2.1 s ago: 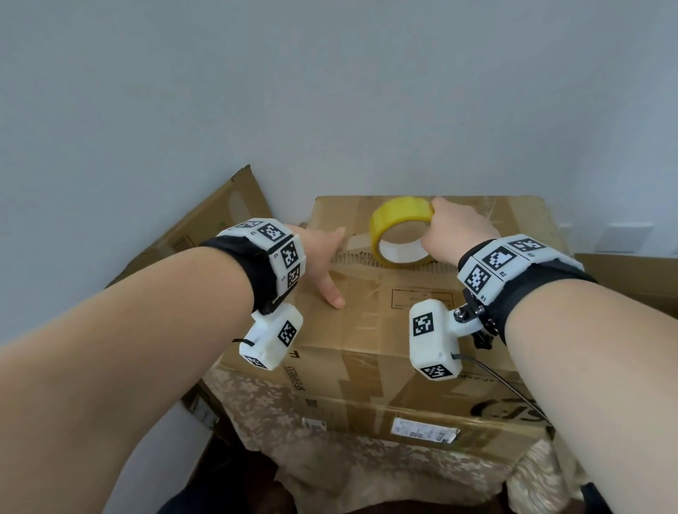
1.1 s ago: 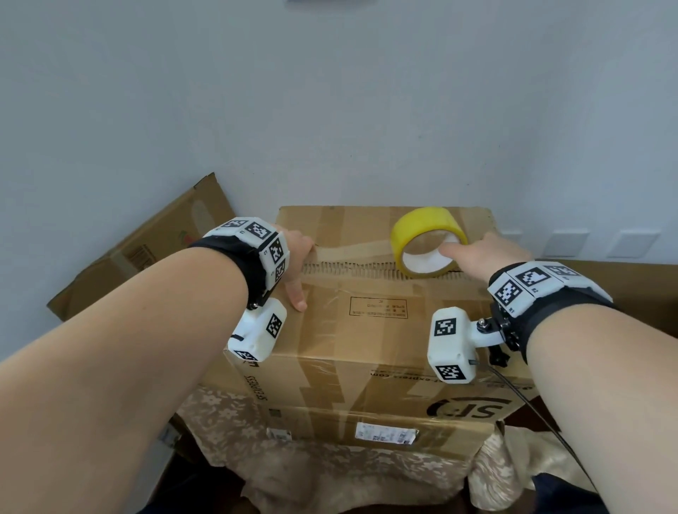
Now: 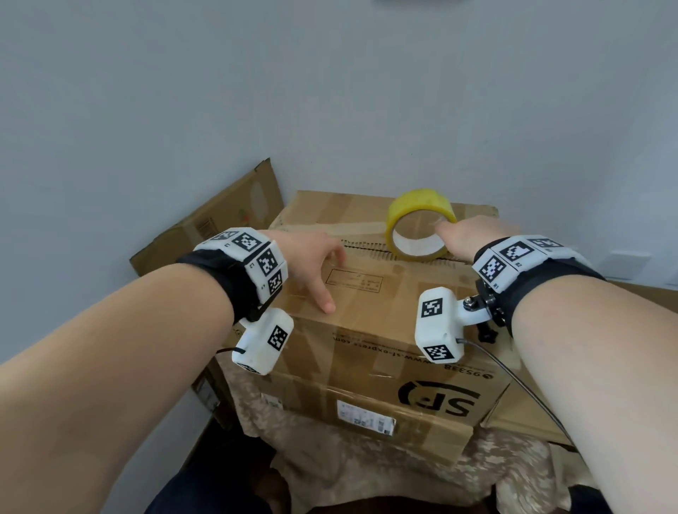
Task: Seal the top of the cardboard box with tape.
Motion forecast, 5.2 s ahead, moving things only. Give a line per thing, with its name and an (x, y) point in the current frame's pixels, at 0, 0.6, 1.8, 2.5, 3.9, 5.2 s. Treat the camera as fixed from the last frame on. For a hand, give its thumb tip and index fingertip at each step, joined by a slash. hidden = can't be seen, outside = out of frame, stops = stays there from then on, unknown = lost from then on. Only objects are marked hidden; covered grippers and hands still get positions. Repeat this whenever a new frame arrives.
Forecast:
yellow tape roll: (421, 225) (430, 223) (472, 220) (529, 239) (551, 285) (538, 276)
left hand: (332, 319)/(343, 263) (341, 321)/(356, 247) (352, 272)/(375, 232) (356, 274)/(366, 232) (424, 293)/(441, 240) (453, 337)/(468, 269)
right hand: (438, 223)/(462, 248) (447, 224)/(467, 253) (494, 210)/(487, 197) (548, 210)/(522, 209) (559, 275)/(529, 248) (555, 278)/(504, 243)

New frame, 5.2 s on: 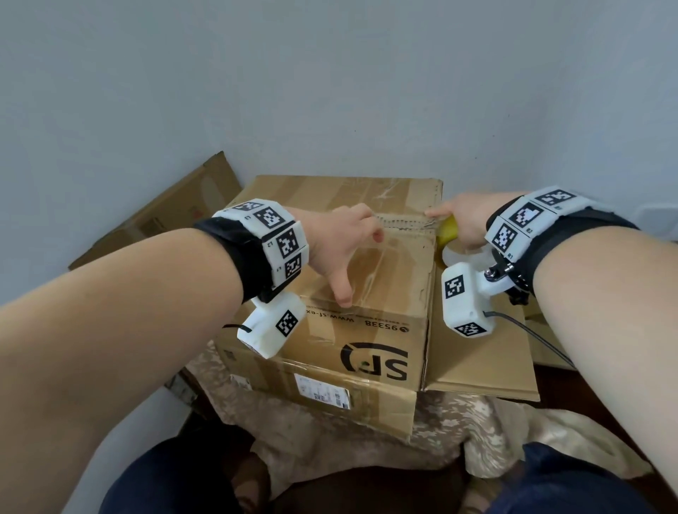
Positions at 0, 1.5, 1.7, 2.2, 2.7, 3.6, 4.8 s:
yellow tape roll: (456, 240) (462, 264) (460, 265) (445, 215) stops
left hand: (354, 308)/(379, 240) (351, 305)/(397, 223) (351, 306)/(395, 224) (362, 268)/(355, 229) (243, 244)/(227, 235) (273, 275)/(280, 226) unknown
right hand: (469, 239)/(425, 210) (466, 245)/(442, 235) (468, 248)/(447, 238) (433, 234)/(437, 245) (422, 244)/(442, 248) (361, 271)/(378, 241) unknown

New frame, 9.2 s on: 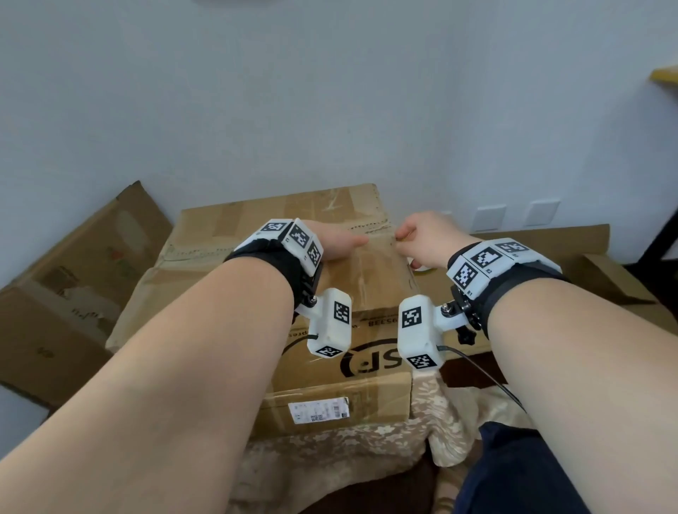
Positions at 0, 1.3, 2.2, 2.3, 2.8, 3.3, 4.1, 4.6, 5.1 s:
brown SF Express cardboard box: (297, 302) (297, 302) (316, 320) (318, 316) (312, 309) (312, 309) (312, 309) (319, 312) (315, 313)
left hand: (368, 240)/(348, 248) (213, 257)/(197, 260) (172, 278)/(181, 258) (150, 267)/(165, 265) (154, 267)/(203, 271) (168, 253)/(217, 263) (183, 383)/(192, 278) (165, 332)/(207, 266) (181, 291)/(180, 304)
right hand: (397, 244)/(395, 248) (311, 321)/(309, 257) (279, 268)/(273, 261) (248, 271)/(256, 273) (205, 277)/(207, 274) (210, 276)/(204, 271) (229, 272)/(202, 265) (383, 257)/(383, 263) (406, 249)/(429, 254)

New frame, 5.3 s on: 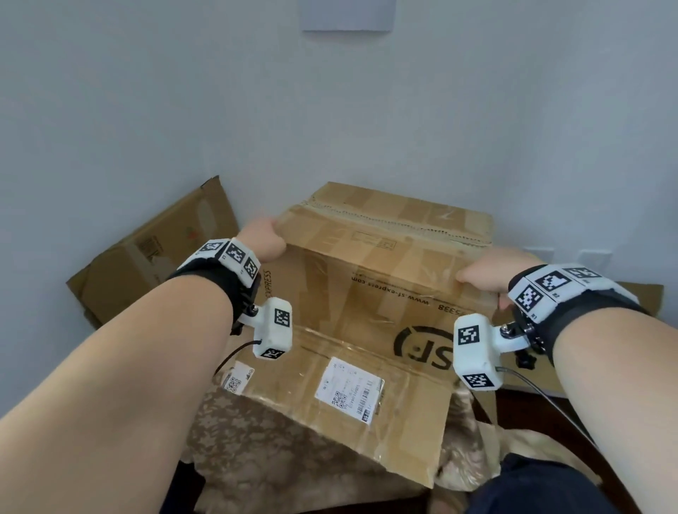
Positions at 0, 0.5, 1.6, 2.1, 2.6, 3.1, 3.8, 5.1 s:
brown SF Express cardboard box: (366, 302) (335, 299) (335, 305) stops
yellow tape roll: (470, 250) (470, 250) (422, 326) (384, 343) (385, 359) (385, 364) stops
small blue cutter: hidden (443, 295) (479, 328) (440, 347) (436, 364) (437, 376) (443, 354) (405, 347)
left hand: (280, 245)/(280, 228) (346, 265)/(323, 241) (324, 330)/(344, 276) (302, 332)/(345, 275) (325, 323)/(354, 273) (376, 292)/(355, 265) (364, 310)/(352, 263) (397, 338)/(393, 336)
right hand: (458, 275)/(475, 286) (384, 293)/(368, 280) (408, 289)/(436, 315) (373, 313)/(394, 335) (369, 325)/(391, 350) (375, 323)/(400, 353) (427, 340)/(407, 320) (400, 326)/(391, 333)

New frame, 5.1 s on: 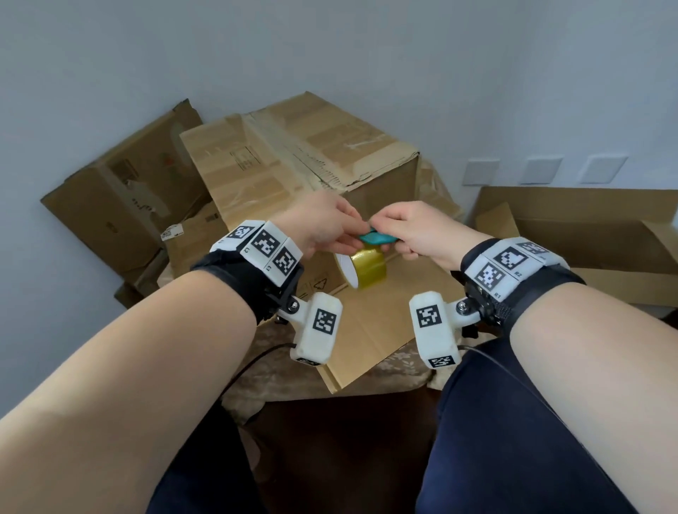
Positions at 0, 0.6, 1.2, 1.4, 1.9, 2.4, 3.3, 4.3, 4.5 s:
yellow tape roll: (361, 266) (363, 257) (363, 261) (366, 260) (367, 262) (355, 283) (371, 299) stops
small blue cutter: (376, 237) (366, 211) (362, 208) (359, 205) (357, 210) (388, 232) (401, 255) stops
left hand: (367, 228)/(363, 226) (353, 246)/(343, 237) (342, 245)/(340, 234) (344, 245)/(343, 236) (344, 245)/(352, 237) (340, 258)/(346, 253) (363, 284)/(372, 268) stops
right hand: (372, 218)/(364, 226) (366, 213)/(356, 200) (349, 220)/(355, 211) (347, 219)/(352, 208) (349, 223)/(351, 214) (386, 238)/(389, 233) (377, 262)/(375, 261) stops

